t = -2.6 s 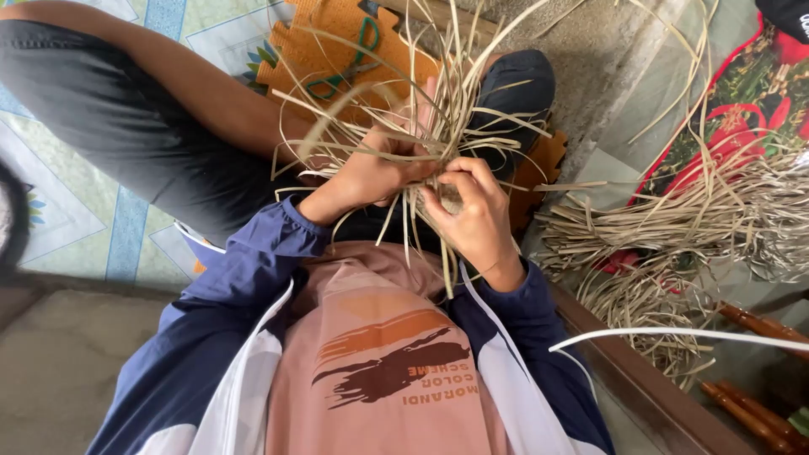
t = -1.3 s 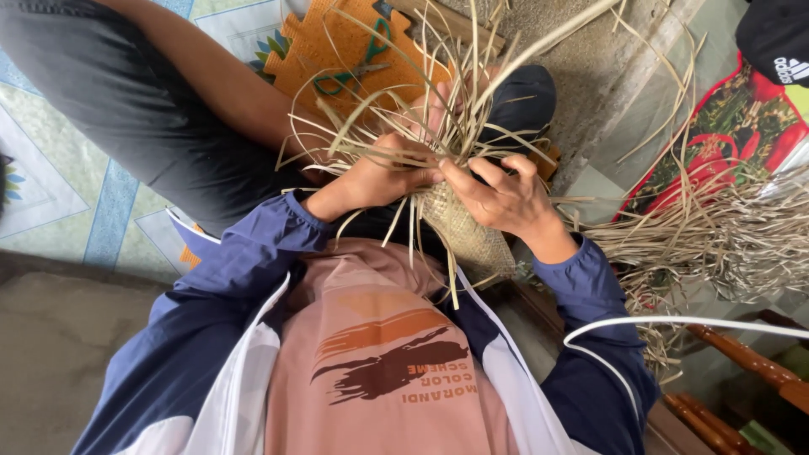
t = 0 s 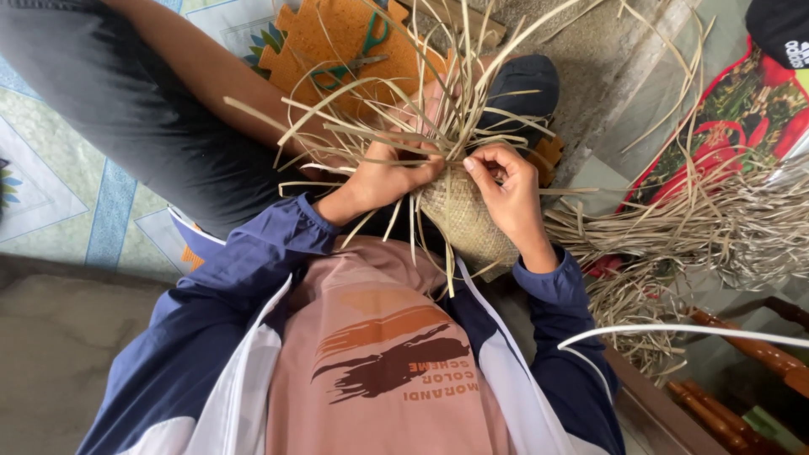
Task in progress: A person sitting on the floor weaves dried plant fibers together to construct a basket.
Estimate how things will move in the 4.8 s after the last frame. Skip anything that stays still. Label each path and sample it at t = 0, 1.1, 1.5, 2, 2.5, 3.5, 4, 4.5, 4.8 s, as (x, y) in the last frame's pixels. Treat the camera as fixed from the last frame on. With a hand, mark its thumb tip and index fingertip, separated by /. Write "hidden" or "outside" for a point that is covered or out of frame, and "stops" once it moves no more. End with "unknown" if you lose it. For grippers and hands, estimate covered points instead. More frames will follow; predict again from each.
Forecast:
partly woven straw basket: (460, 210) (453, 208) (449, 203) (466, 207) (467, 202) (480, 198) (479, 188) stops
left hand: (440, 171)/(438, 169) (442, 171)/(439, 170) (434, 171)/(431, 175) (452, 176)/(461, 152) (458, 154)/(458, 135) (477, 172)/(473, 168) (477, 137)/(466, 138) (484, 142)/(478, 124) (471, 147)/(465, 135)
right hand: (465, 161)/(468, 165) (446, 176)/(439, 172) (444, 182)/(430, 181) (469, 167)/(463, 161) (471, 138)/(486, 120) (482, 186)/(486, 163) (485, 143)/(487, 133) (474, 140)/(482, 126) (483, 138)/(485, 134)

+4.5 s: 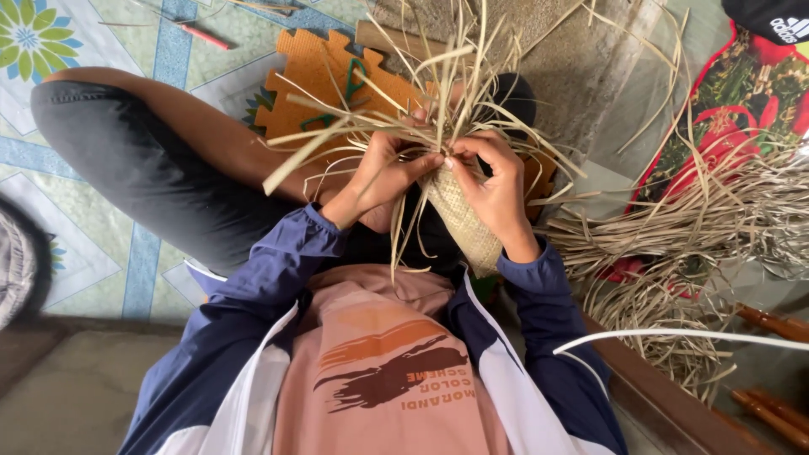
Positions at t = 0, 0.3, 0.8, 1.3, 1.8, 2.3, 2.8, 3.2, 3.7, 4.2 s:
partly woven straw basket: (456, 202) (463, 201) (461, 200) (463, 187) (457, 198) (454, 198) (455, 202) (453, 208) (459, 212) (455, 205)
left hand: (454, 157)/(447, 142) (446, 164)/(438, 153) (451, 168)/(442, 158) (440, 164)/(438, 156) (442, 165)/(440, 158) (434, 159)/(427, 155) (440, 173)/(434, 167) (439, 166)/(426, 160) (442, 164)/(421, 146) (446, 161)/(435, 145)
right hand: (447, 157)/(451, 143) (457, 154)/(458, 150) (455, 150)/(460, 149) (404, 169)/(392, 170) (450, 163)/(445, 159) (415, 187)/(440, 179) (456, 163)/(455, 167) (439, 177)/(447, 171) (450, 156)/(441, 153) (450, 156)/(449, 159)

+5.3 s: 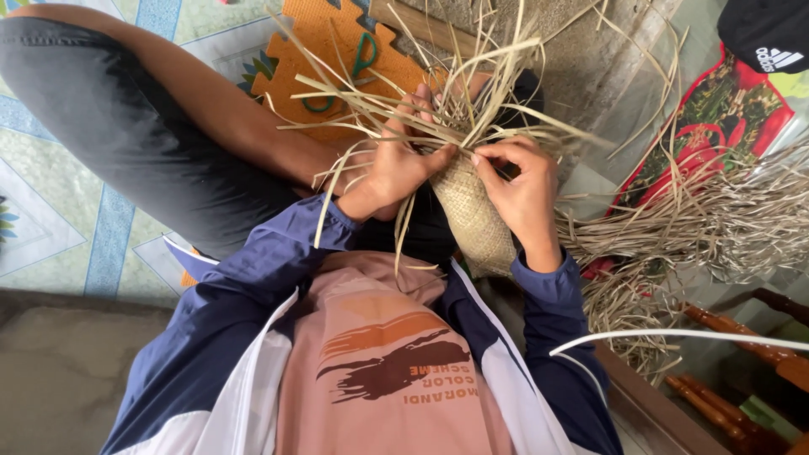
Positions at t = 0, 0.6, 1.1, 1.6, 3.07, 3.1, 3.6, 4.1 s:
left hand: (452, 146)/(425, 122) (455, 151)/(448, 119) (452, 161)/(452, 145) (455, 154)/(455, 134) (458, 163)/(445, 135) (458, 163)/(446, 136) (454, 157)/(453, 135) (460, 155)/(457, 139)
right hand: (478, 160)/(477, 152) (468, 151)/(457, 147) (460, 153)/(460, 145) (461, 156)/(456, 150) (456, 164)/(454, 161) (456, 165)/(454, 161) (465, 158)/(463, 156) (466, 159)/(471, 161)

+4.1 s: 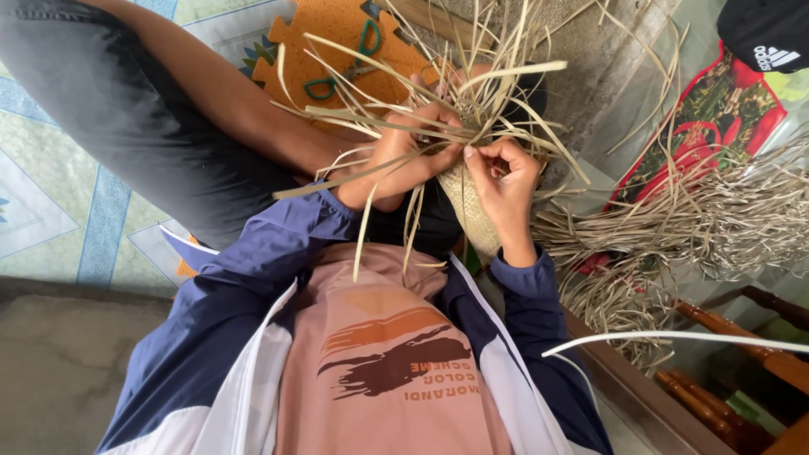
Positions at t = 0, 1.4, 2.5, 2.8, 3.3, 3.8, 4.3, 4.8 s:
partly woven straw basket: (470, 195) (467, 193) (465, 190) (471, 191) (475, 193) (463, 205) (468, 198) (468, 177)
left hand: (463, 147)/(461, 131) (453, 146)/(440, 122) (451, 148)/(434, 123) (455, 155)/(446, 102) (460, 149)/(442, 117) (450, 152)/(437, 115) (466, 142)/(453, 104) (474, 126)/(455, 88)
right hand: (468, 152)/(473, 154) (465, 142)/(475, 127) (463, 162)/(452, 159) (469, 139)/(462, 141) (477, 126)/(487, 111) (464, 147)/(501, 108) (469, 155)/(487, 147) (480, 151)/(481, 148)

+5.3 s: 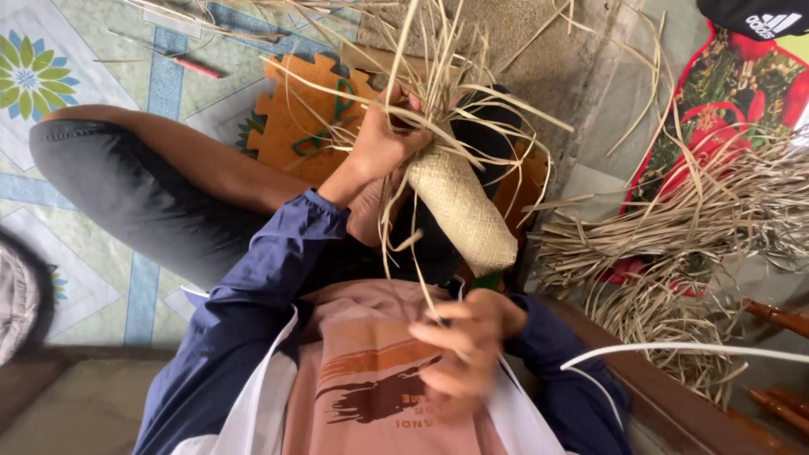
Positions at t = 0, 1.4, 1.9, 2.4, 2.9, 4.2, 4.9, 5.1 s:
partly woven straw basket: (453, 197) (453, 215) (453, 216) (455, 215) (453, 216) (448, 212) (446, 205) (454, 215)
left hand: (428, 137)/(417, 113) (438, 170)/(434, 148) (436, 170)/(430, 153) (437, 172)/(428, 146) (439, 172)/(434, 155) (221, 155)/(212, 160) (440, 166)/(435, 149) (452, 169)/(440, 154)
right hand: (430, 382)/(431, 373) (452, 156)/(449, 154) (444, 164)/(449, 156) (462, 142)/(457, 162) (444, 173)/(442, 173) (415, 208)/(404, 193) (437, 233)/(425, 205) (446, 172)/(439, 161)

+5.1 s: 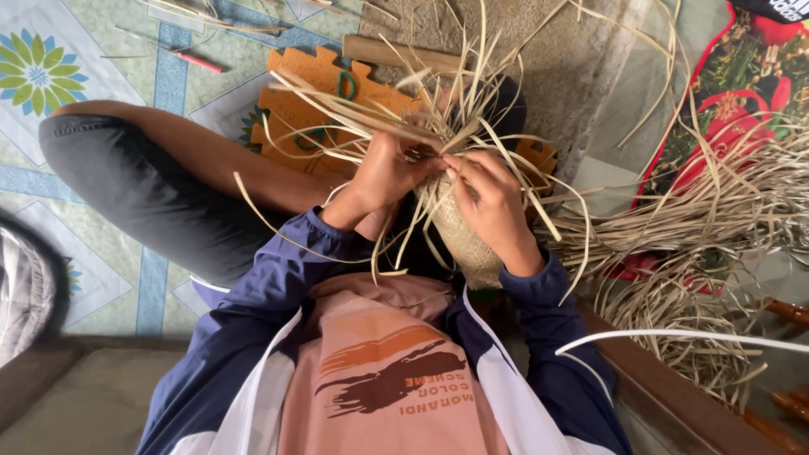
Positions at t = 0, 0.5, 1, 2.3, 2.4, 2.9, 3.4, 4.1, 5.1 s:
left hand: (457, 168)/(446, 153) (446, 175)/(433, 168) (454, 181)/(440, 169) (448, 177)/(448, 172) (445, 173)/(444, 170) (444, 169)/(443, 168) (443, 171)/(441, 168) (441, 174)/(439, 167) (442, 171)/(447, 163)
right hand: (451, 172)/(444, 161) (454, 168)/(447, 161) (456, 187)/(468, 185) (457, 161)/(462, 163) (457, 159)/(463, 161) (428, 196)/(449, 190) (449, 183)/(451, 172) (447, 190)/(453, 177) (454, 178)/(455, 174)

